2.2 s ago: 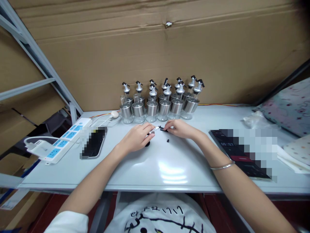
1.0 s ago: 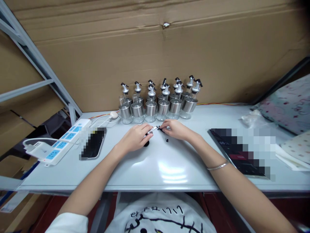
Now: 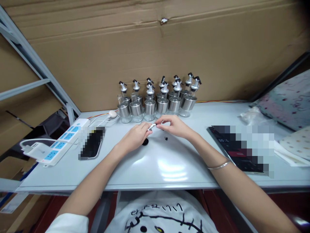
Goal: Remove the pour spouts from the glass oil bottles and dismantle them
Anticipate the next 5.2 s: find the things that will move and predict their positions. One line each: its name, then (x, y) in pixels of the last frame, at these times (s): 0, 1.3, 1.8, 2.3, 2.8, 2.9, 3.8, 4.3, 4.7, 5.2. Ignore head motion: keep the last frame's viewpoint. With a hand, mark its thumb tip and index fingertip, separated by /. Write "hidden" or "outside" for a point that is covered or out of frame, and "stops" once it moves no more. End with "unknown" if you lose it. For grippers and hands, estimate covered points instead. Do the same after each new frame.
silver pour spout body: (151, 127) (150, 132) (151, 132) (147, 128) (146, 128) stops
left hand: (150, 131)/(153, 128) (151, 134)/(153, 133) (152, 134)/(153, 133) (151, 128)/(147, 128) (148, 127)/(147, 127) stops
right hand: (156, 126)/(154, 125) (153, 133)/(151, 135) (154, 132)/(153, 135) (152, 126)/(152, 131) (153, 129)/(151, 129) (155, 131)/(155, 131) (165, 136)/(166, 138) (171, 140)/(169, 138) (169, 140)/(165, 136) (166, 134)/(166, 137)

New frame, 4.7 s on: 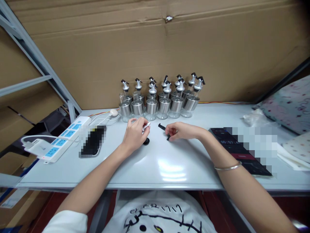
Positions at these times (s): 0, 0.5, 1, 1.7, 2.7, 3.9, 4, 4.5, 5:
silver pour spout body: (145, 127) (146, 127) (146, 127) (149, 125) (153, 123) (147, 121) (147, 122) (146, 123) (149, 125)
left hand: (148, 127)/(147, 126) (148, 127)/(148, 127) (148, 126)/(147, 127) (152, 123)/(147, 121) (157, 129)/(157, 118) (153, 127)/(154, 117) (153, 127)/(155, 117) (152, 129)/(152, 119) (153, 130)/(153, 121)
right hand: (170, 140)/(166, 136) (167, 134)/(168, 137) (165, 137)/(168, 140) (155, 124)/(150, 128) (156, 122)/(158, 122) (154, 125)/(154, 122) (154, 125)/(153, 123) (153, 128)/(152, 125) (151, 126)/(153, 125)

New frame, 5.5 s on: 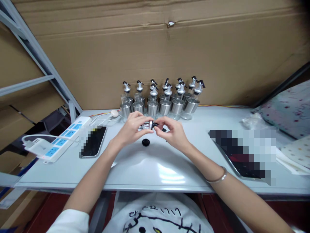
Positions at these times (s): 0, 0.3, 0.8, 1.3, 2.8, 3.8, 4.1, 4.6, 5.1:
silver pour spout body: (148, 125) (147, 127) (148, 126) (149, 127) (145, 128) (145, 127) (142, 125) (140, 126) (143, 127)
round black rubber stopper: (154, 125) (154, 127) (154, 127) (154, 127) (152, 128) (151, 127) (153, 125) (154, 139) (151, 144)
left hand: (154, 132)/(154, 121) (154, 133)/(154, 125) (153, 133)/(153, 124) (153, 132)/(153, 123) (152, 133)/(152, 125) (151, 132)/(150, 124) (148, 126)/(148, 122) (140, 124)/(139, 120) (144, 131)/(146, 119)
right hand: (156, 127)/(155, 125) (156, 130)/(154, 129) (158, 127)/(155, 125) (154, 129)/(158, 127) (154, 131)/(155, 130) (154, 130)/(154, 128) (156, 128)/(156, 125) (158, 140)/(153, 138) (154, 145)/(149, 141)

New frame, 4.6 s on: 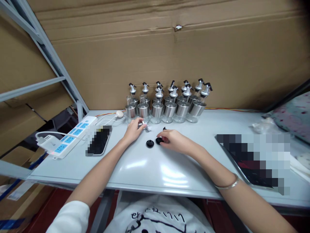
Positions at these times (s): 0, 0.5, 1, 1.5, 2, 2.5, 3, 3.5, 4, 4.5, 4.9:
round black rubber stopper: (159, 140) (155, 145) (155, 146) (156, 150) stops
glass oil bottle with steel sleeve: (157, 111) (157, 111) (157, 111) (157, 111) (157, 111) (157, 111) (157, 111) (158, 112) (163, 108) (178, 118) (173, 121)
silver pour spout with stopper: (159, 94) (159, 94) (159, 94) (159, 94) (159, 94) (159, 94) (159, 94) (159, 93) (159, 86) (170, 105) (164, 104)
black spout lever: (158, 88) (158, 88) (158, 88) (158, 88) (158, 88) (158, 88) (158, 88) (159, 87) (158, 79) (167, 99) (160, 98)
left hand: (145, 125)/(144, 121) (149, 132)/(150, 121) (150, 132)/(155, 126) (145, 132)/(143, 122) (144, 130)/(145, 126) (146, 129)/(147, 122) (145, 126)/(147, 120) (160, 101)/(159, 92) (162, 93)/(159, 87) (186, 105)/(173, 100) (184, 98)/(171, 104)
right hand: (163, 142)/(157, 139) (159, 147)/(154, 142) (158, 146)/(154, 144) (159, 137)/(157, 139) (152, 134)/(148, 128) (158, 128)/(151, 127) (156, 130)/(151, 126) (169, 120)/(165, 118) (171, 116)/(173, 106) (170, 124)/(174, 109) (166, 128)/(170, 116)

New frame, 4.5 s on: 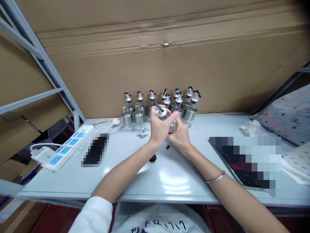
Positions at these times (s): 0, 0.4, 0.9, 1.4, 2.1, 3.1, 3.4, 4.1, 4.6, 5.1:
glass oil bottle with steel sleeve: (171, 125) (166, 128) (167, 142) (168, 137) (161, 127) (152, 120) stops
silver pour spout with stopper: (162, 113) (156, 112) (154, 111) (150, 109) (144, 107) (150, 109) (154, 113) (154, 112) (160, 135) (156, 138)
black spout lever: (159, 107) (153, 107) (152, 106) (147, 104) (145, 103) (153, 112) (156, 114) (160, 122) (163, 129) (158, 132)
left hand: (176, 113)/(165, 109) (173, 107)/(163, 113) (167, 109)/(157, 116) (166, 100)/(157, 109) (155, 108)/(150, 108) (148, 110)/(153, 110) (149, 114)/(154, 113) (151, 114)/(156, 111) (163, 138)/(159, 139) (163, 143)/(155, 145)
right hand: (164, 130)/(167, 116) (161, 135)/(163, 123) (173, 145)/(157, 143) (173, 135)/(156, 138) (166, 119)/(155, 119) (166, 122)/(173, 106) (164, 124)/(171, 107) (166, 122)/(173, 107) (158, 132)/(160, 125) (157, 138)/(156, 130)

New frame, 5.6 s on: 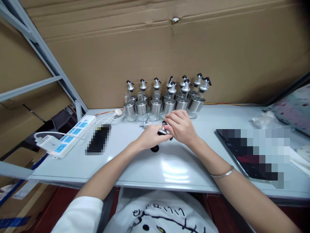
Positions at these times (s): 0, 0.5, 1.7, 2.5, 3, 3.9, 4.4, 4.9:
silver pour spout with stopper: (163, 130) (164, 134) (153, 128) stops
black spout lever: (165, 123) (180, 115) (172, 126) (167, 126) (166, 127) (167, 127) (166, 127) (170, 127)
left hand: (170, 136)/(166, 138) (172, 141)/(164, 138) (160, 131)/(151, 130) stops
right hand: (164, 126)/(161, 124) (190, 108)/(181, 119) (177, 126)/(171, 127) (171, 127)/(164, 128) (172, 127)/(164, 128) (172, 127)/(164, 127) (170, 128)/(161, 128) (172, 127)/(166, 129)

